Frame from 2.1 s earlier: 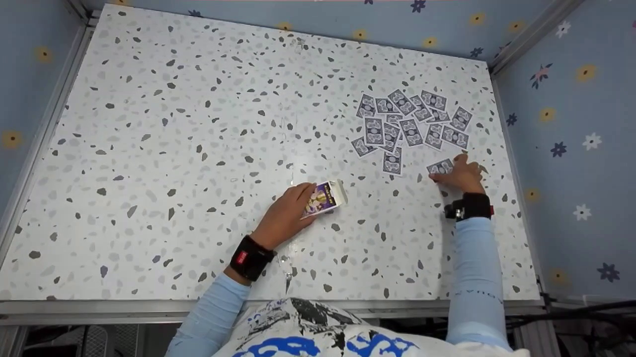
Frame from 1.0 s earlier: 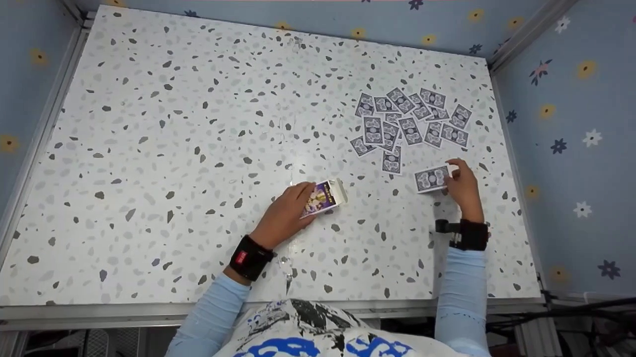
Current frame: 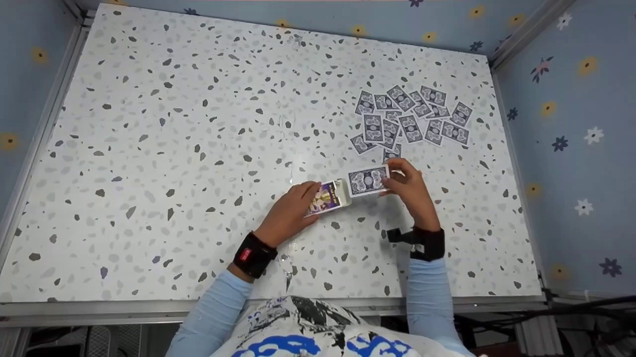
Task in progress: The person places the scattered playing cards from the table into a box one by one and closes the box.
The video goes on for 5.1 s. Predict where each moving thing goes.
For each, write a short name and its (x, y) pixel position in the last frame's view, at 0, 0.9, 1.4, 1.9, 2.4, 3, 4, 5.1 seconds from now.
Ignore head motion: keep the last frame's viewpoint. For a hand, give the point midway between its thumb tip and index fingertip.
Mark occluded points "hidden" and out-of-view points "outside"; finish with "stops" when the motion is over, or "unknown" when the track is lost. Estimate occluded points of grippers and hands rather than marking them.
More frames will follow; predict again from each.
purple and white card box: (325, 197) (323, 199) (324, 198) (325, 196) (325, 195) (324, 195) (321, 195) (316, 186)
blue-backed playing card: (369, 180) (346, 191) (336, 194) hidden hidden hidden hidden hidden
blue-backed playing card: (373, 128) (373, 128) (373, 128) (373, 128) (373, 128) (373, 128) (374, 132) (378, 146)
left hand: (312, 195) (315, 194) (315, 194) (314, 193) (313, 193) (312, 192) (309, 192) (305, 183)
right hand: (376, 167) (353, 176) (341, 176) (341, 177) (351, 169) (373, 138) (365, 123) (380, 128)

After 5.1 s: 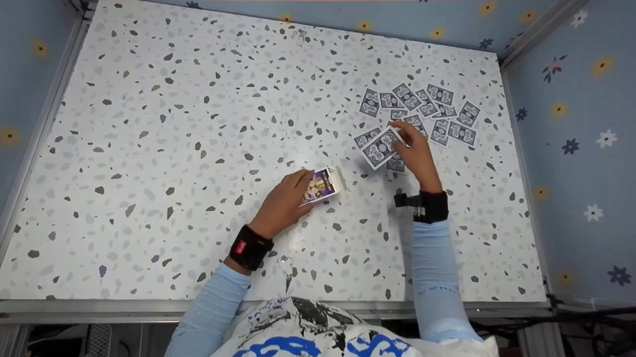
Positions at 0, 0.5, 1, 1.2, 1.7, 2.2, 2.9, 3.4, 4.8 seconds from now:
purple and white card box: (318, 186) (321, 176) (323, 156) (326, 150) (340, 139) (336, 140) (340, 140) (339, 139) (334, 131)
blue-backed playing card: (383, 148) (379, 143) (371, 138) (370, 137) (385, 128) (380, 132) (369, 132) (347, 135) hidden
left hand: (307, 183) (310, 172) (312, 153) (317, 148) (332, 136) (331, 136) (335, 137) (334, 137) (326, 131)
right hand: (385, 128) (384, 129) (380, 126) (380, 126) (394, 120) (392, 121) (378, 120) (361, 123) (387, 129)

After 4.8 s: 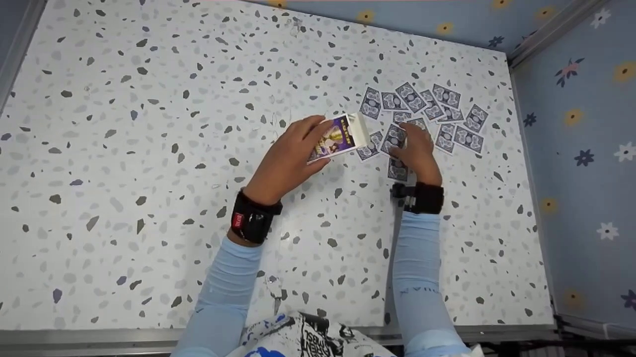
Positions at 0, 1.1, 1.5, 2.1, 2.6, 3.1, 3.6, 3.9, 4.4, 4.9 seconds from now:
blue-backed playing card: (394, 140) (390, 148) (393, 149) (408, 121) (383, 131) (387, 132) (368, 137) (358, 141) hidden hidden
right hand: (389, 133) (387, 137) (397, 127) (420, 110) (394, 115) (400, 115) (381, 118) (368, 123) (368, 121) (362, 138)

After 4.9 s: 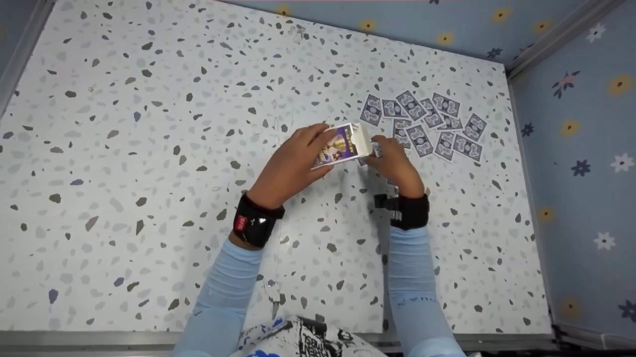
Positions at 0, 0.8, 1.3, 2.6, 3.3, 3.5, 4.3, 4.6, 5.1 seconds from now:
blue-backed playing card: (373, 152) (369, 156) (365, 158) (362, 172) (389, 134) (400, 121) (380, 129) (372, 134) (351, 144)
right hand: (362, 144) (352, 156) (355, 149) (362, 160) (391, 118) (403, 112) (385, 114) (376, 117) (360, 127)

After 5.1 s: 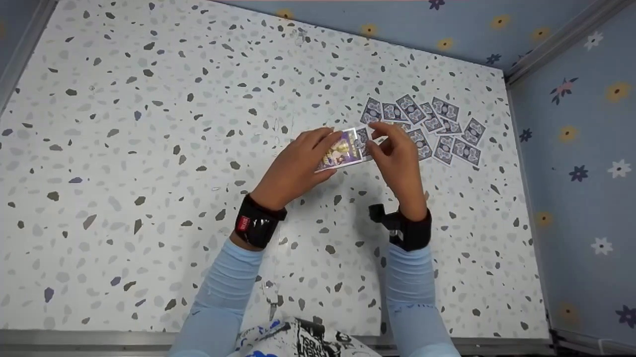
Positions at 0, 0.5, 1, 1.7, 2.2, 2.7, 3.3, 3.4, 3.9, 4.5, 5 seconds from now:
blue-backed playing card: (397, 173) (397, 173) (397, 173) (396, 173) (396, 180) (395, 176) (399, 162) (396, 155) (394, 134) (377, 143) (358, 148)
right hand: (361, 129) (371, 127) (399, 148) (391, 162) (393, 168) (403, 157) (406, 144) (408, 138) (410, 126) (389, 128) (367, 132)

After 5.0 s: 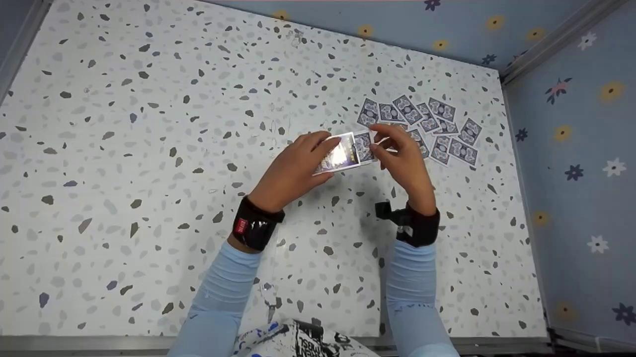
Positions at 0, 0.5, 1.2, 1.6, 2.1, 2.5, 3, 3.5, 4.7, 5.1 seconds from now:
blue-backed playing card: (463, 152) (463, 152) (463, 152) (463, 152) (463, 152) (463, 152) (459, 151) (457, 155) (423, 164) (394, 147)
right hand: (364, 133) (359, 134) (358, 139) (386, 138) (443, 141) (450, 141) (449, 145) (450, 147) (415, 145) (398, 119)

